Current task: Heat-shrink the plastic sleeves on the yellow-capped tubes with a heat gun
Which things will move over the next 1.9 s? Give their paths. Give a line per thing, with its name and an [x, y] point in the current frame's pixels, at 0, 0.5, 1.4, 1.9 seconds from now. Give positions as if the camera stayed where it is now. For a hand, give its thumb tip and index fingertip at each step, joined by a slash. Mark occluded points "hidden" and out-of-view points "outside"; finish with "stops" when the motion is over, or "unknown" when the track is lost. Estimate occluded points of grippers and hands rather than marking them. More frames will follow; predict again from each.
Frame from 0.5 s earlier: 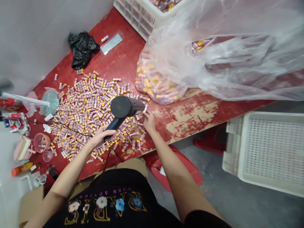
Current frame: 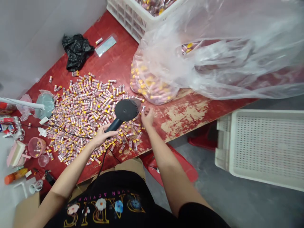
black heat gun: [126, 112] [135, 120] [133, 141] [129, 141]
left hand: [119, 133]/[117, 131] [124, 142]/[121, 134] [105, 168]/[109, 167] [99, 167]/[102, 167]

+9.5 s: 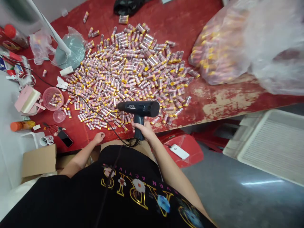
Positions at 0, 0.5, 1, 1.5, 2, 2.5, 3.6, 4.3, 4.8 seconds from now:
black heat gun: [139, 110] [186, 133] [133, 106] [148, 112] [134, 103] [123, 98] [131, 106] [130, 101] [134, 102]
left hand: [107, 135]/[105, 134] [103, 136]/[104, 137] [108, 115]/[109, 113] [117, 106]/[117, 103] [106, 103]/[104, 97] [104, 107]/[103, 101] [101, 99]/[99, 96] [111, 98]/[110, 93] unknown
right hand: [130, 123]/[135, 121] [164, 133]/[170, 135] [126, 120]/[130, 116] [135, 125]/[141, 122] [123, 117]/[129, 114] [118, 112]/[122, 108] [121, 120]/[126, 117] [121, 116]/[127, 113] [123, 118]/[130, 115]

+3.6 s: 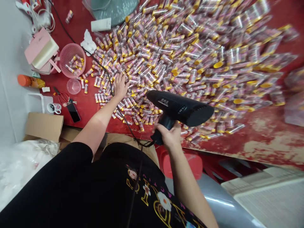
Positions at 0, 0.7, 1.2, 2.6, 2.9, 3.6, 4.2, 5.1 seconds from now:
black heat gun: [178, 110] [184, 103] [190, 107] outside outside outside hidden outside
left hand: [129, 80]/[128, 74] [143, 84]/[145, 75] unknown
right hand: [153, 122]/[160, 120] [157, 118]/[165, 116] [160, 122]/[168, 120] [280, 155]/[260, 149] outside/[279, 113] unknown

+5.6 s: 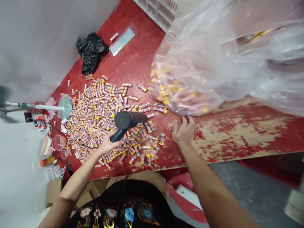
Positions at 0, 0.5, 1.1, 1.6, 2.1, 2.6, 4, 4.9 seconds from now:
black heat gun: [127, 121] [133, 139] [120, 134] [116, 130] [130, 141] [108, 144] [137, 125] [133, 118]
left hand: [124, 144]/[123, 135] [124, 158]/[125, 146] [119, 154]/[117, 143] [119, 153]/[115, 142] [126, 164]/[125, 150] [110, 168]/[107, 158] [131, 146]/[130, 133] [124, 136]/[124, 125]
right hand: [174, 124]/[182, 116] [174, 128]/[177, 122] [171, 131]/[179, 123] [179, 136]/[198, 127] [179, 140]/[192, 132] unknown

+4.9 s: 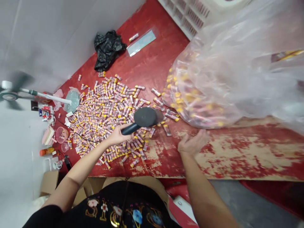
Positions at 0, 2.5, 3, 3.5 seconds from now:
black heat gun: [145, 118] [104, 101] [101, 100] hidden
left hand: [133, 136]/[134, 125] [93, 147]/[96, 145] [93, 145]/[97, 143] [99, 152]/[103, 152]
right hand: [184, 135]/[201, 129] [103, 108]/[105, 105] [100, 108]/[103, 105] unknown

